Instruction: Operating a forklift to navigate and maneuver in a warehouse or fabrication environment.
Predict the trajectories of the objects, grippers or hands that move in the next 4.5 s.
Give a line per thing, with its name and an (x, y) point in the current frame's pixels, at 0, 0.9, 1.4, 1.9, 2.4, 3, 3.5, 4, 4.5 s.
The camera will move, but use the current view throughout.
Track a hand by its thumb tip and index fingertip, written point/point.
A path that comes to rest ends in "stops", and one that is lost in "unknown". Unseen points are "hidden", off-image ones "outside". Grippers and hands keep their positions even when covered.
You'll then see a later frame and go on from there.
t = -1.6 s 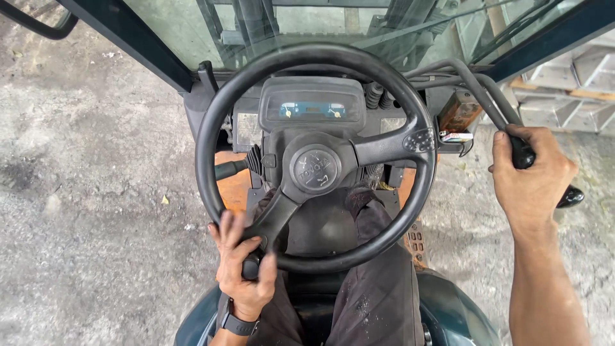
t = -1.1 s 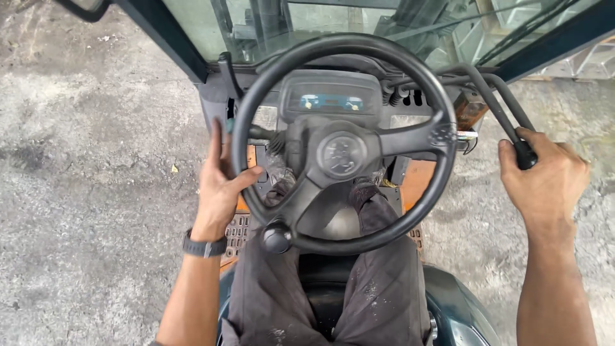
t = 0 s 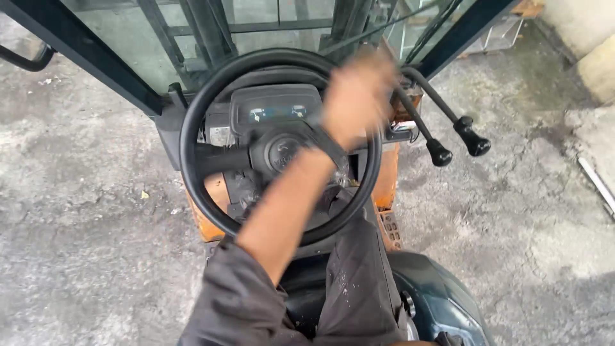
black steering wheel: (283, 149) (282, 132) (306, 143) (308, 135) (366, 144) (323, 153) (316, 164) (317, 161) (318, 158)
hydraulic lever with slim black grip: (421, 125) (421, 125) (460, 127) (472, 127) (560, 177) (510, 161) (504, 171) (506, 166) (500, 159)
left hand: (377, 93)/(392, 76) (381, 217)/(386, 201) (218, 96)/(222, 73) (367, 240)/(373, 230) (498, 237)/(504, 227) (404, 280)/(411, 273) (360, 301)/(358, 303) (265, 259)/(267, 262) (292, 265)/(298, 263)
right hand: outside (440, 179)/(471, 155) (473, 163)/(468, 156) (480, 171)/(480, 163) (562, 225)/(571, 211) (513, 204)/(522, 201) (508, 221)/(517, 217) (508, 219)/(514, 214) (501, 209)/(508, 204)

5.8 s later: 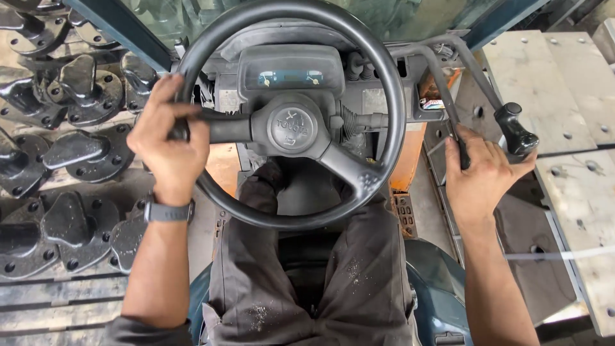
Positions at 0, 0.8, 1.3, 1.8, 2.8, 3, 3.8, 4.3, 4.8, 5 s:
hydraulic lever with slim black grip: (449, 106) (433, 140) (434, 140) (433, 137) (439, 134) (439, 134) (444, 120) (445, 100) (443, 100) (450, 94)
left hand: (195, 120)/(195, 111) (200, 88)/(201, 84) (200, 96)/(202, 89) (198, 102)/(197, 98) (218, 172)/(219, 165) stops
right hand: (451, 144)/(461, 139) (431, 184)/(442, 172) (432, 182)/(442, 172) (431, 181)/(442, 172) (437, 181)/(449, 171) (438, 181)/(449, 171) (449, 167)/(460, 159) (451, 140)/(464, 131) (450, 134)/(462, 126) (457, 134)/(468, 123)

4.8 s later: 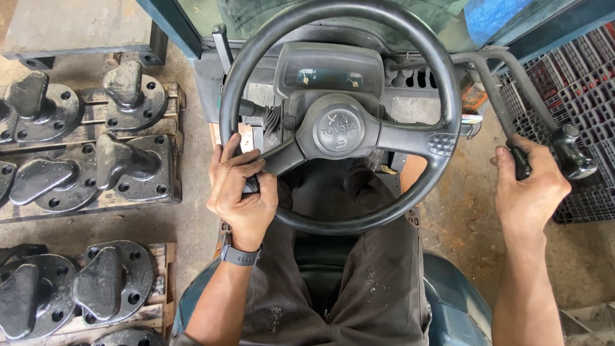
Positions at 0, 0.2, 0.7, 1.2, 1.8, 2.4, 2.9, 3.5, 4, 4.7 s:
hydraulic lever with slim black grip: (500, 109) (507, 104) (512, 102) (509, 106) (486, 142) (483, 140) (482, 140) (483, 141) (478, 139) (479, 138)
left hand: (259, 167)/(262, 161) (261, 165)/(262, 162) (262, 167)/(263, 162) (262, 167)/(263, 162) (256, 167)/(257, 158) (255, 167)/(257, 157) (240, 111)/(209, 77) (237, 109)/(223, 122) (239, 113)/(227, 117) (238, 115)/(226, 115)
right hand: (503, 146)/(518, 139) (510, 146)/(524, 136) (518, 144)/(533, 133) (513, 149)/(530, 138) (486, 191)/(495, 183) (483, 185)/(492, 180) (481, 186)/(491, 180) stops

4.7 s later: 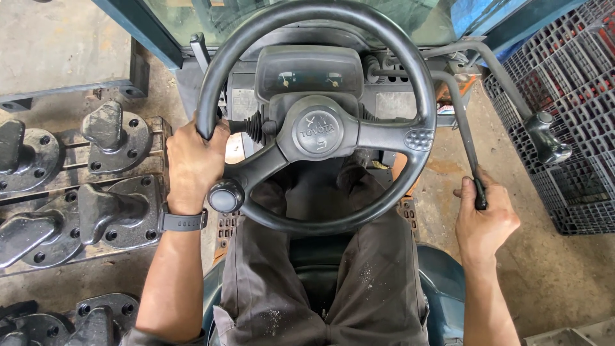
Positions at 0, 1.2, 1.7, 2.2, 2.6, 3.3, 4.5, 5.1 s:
hydraulic lever with slim black grip: (466, 133) (469, 126) (477, 104) (476, 102) (477, 101) (470, 103) (464, 103) (464, 112)
forward/reverse selector stalk: (234, 126) (232, 141) (232, 140) (232, 139) (231, 138) (229, 138) (230, 145) (250, 154)
left hand: (225, 122)/(214, 122) (222, 129)/(210, 136) (220, 129)/(209, 141) (224, 127)/(216, 130) (223, 127)/(215, 129) (218, 131)/(212, 132) (216, 145)/(203, 151) (221, 212)/(208, 176)
right hand: (467, 179)/(478, 173) (476, 170)/(486, 164) (487, 152)/(501, 146) (489, 149)/(496, 146) (493, 154)/(500, 152) (483, 150)/(490, 148) (469, 141)/(482, 138) (465, 141)/(476, 140)

